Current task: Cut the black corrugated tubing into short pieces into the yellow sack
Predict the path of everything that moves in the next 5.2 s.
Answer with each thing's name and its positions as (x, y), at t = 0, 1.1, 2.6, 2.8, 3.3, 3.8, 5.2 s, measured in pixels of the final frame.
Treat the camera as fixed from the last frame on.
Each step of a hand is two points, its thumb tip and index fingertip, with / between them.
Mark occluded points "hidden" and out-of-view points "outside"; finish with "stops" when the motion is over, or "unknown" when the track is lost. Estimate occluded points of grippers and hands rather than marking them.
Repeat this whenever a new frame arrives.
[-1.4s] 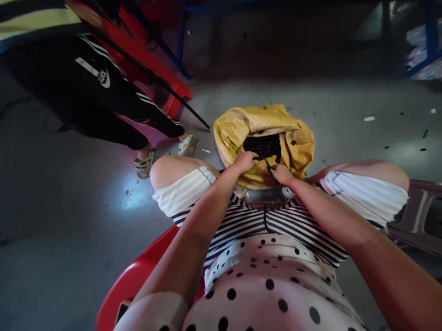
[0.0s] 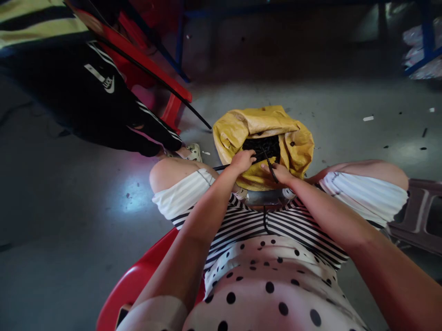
dark scissors: (271, 168) hidden (272, 162) (278, 158) (273, 160) hidden (268, 168)
black corrugated tubing: (222, 167) (222, 168) (221, 163) (221, 164) (217, 158) (219, 161) (221, 166)
left hand: (254, 159)/(256, 155) (254, 160)/(256, 156) (257, 165)/(259, 161) (261, 168)/(264, 165) (251, 147)/(253, 146) (256, 152)/(258, 152) (254, 154)/(255, 156)

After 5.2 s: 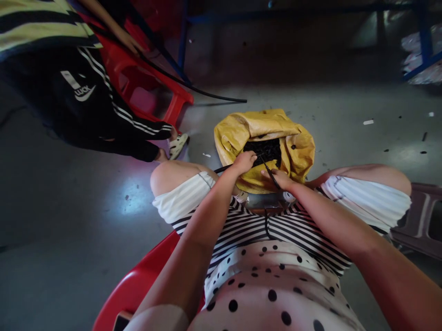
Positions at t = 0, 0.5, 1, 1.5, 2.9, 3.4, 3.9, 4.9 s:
left hand: (256, 157)/(256, 159) (254, 163)/(255, 161) (251, 165)/(252, 163) (255, 162)/(256, 161) (257, 163)/(258, 165) (250, 159)/(250, 159) (256, 162)/(257, 161) (256, 163)/(257, 162)
right hand: (289, 191)/(283, 190) (262, 168)/(270, 180) (263, 170)/(274, 182) (262, 167)/(266, 180) stops

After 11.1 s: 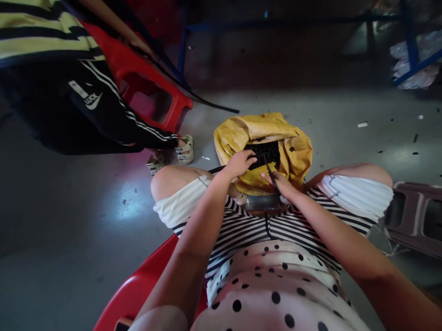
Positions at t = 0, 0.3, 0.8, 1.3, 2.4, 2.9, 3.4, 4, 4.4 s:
left hand: (254, 159)/(256, 156) (256, 160)/(258, 159) (252, 163)/(253, 161) (247, 167)/(248, 165) (251, 168)/(252, 166) (248, 166)/(249, 164) (254, 166)/(255, 163) (249, 168)/(250, 167) (248, 163)/(248, 162)

